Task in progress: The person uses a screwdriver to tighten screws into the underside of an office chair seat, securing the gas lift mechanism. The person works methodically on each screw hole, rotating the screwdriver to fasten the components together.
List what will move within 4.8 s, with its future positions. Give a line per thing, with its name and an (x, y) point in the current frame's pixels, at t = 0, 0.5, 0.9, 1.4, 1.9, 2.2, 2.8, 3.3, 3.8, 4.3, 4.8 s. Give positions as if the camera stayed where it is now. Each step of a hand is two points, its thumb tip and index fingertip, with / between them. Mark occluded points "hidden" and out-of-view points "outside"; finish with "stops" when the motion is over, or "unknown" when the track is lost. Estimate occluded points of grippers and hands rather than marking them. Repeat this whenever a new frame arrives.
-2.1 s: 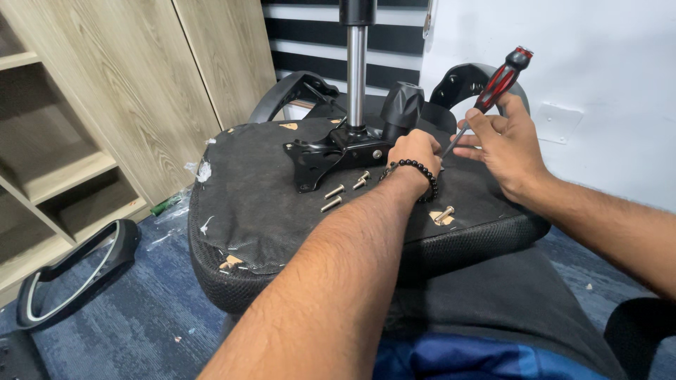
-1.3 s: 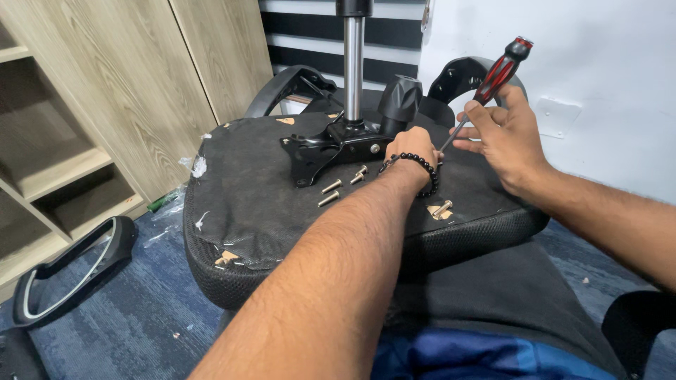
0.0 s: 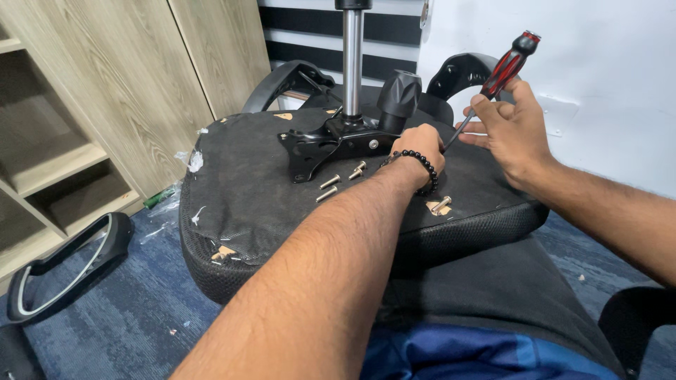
red and black screwdriver: (493, 85) (493, 84) (500, 82) (496, 83) (495, 83) (493, 83) (491, 84) (499, 84) (486, 80) (508, 91) (499, 80)
left hand: (433, 155)/(441, 149) (431, 155)/(428, 144) (450, 158)/(438, 145) (443, 150)/(433, 136) (442, 151)/(432, 144) (436, 154)/(435, 150) (436, 157)/(430, 147) (449, 154)/(434, 149) (455, 153)/(441, 143) (452, 152)/(448, 143) (445, 150)/(450, 142)
right hand: (480, 99)/(490, 85) (479, 99)/(491, 82) (485, 99)/(497, 81) (481, 99)/(491, 82) (481, 100)/(493, 81) (478, 100)/(490, 82) (475, 100)/(487, 84) (484, 99)/(496, 83) (473, 101)/(490, 87) (471, 108)/(490, 85) (475, 93)/(478, 95)

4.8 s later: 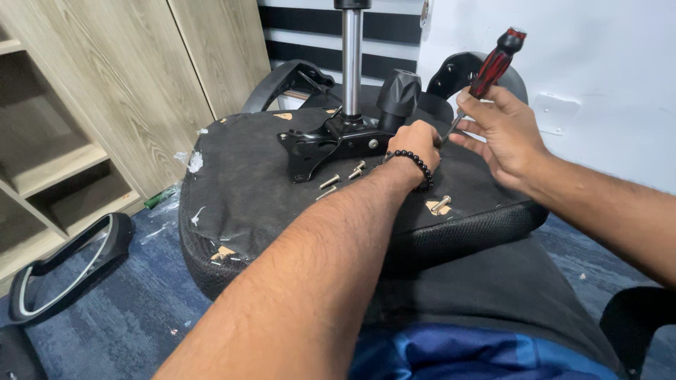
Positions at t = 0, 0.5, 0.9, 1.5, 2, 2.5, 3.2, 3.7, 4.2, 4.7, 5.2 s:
red and black screwdriver: (483, 82) (485, 88) (482, 84) (480, 82) (478, 80) (479, 82) (471, 79) (499, 95) (494, 91) (474, 82) (474, 79)
right hand: (460, 95)/(463, 97) (473, 97)/(468, 105) (467, 103)/(480, 96) (468, 94)/(461, 94) (471, 92)/(463, 92) (459, 102)/(473, 94) (464, 96)/(458, 89) (461, 96)/(456, 95) (449, 110)/(458, 112) (453, 103)/(465, 98) (458, 99)/(454, 96)

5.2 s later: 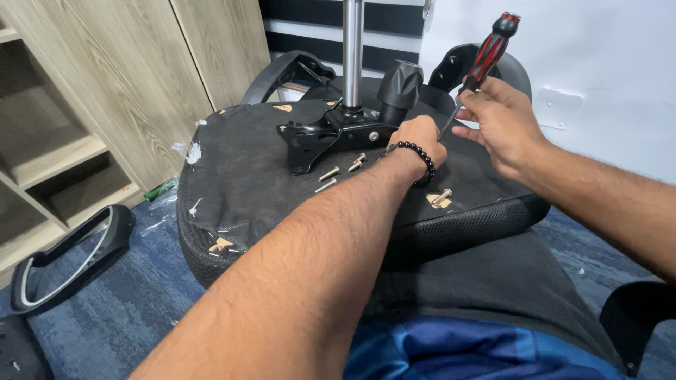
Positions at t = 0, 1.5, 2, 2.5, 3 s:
red and black screwdriver: (478, 72) (490, 70) (501, 76) stops
left hand: (437, 146)/(432, 132) (441, 142)/(446, 128) (443, 144)/(449, 136) (450, 142)/(436, 138) (441, 138)/(454, 130)
right hand: (462, 92)/(457, 89) (470, 90)/(477, 82) (477, 95)/(490, 81) (481, 84)/(496, 70) (477, 87)/(487, 75)

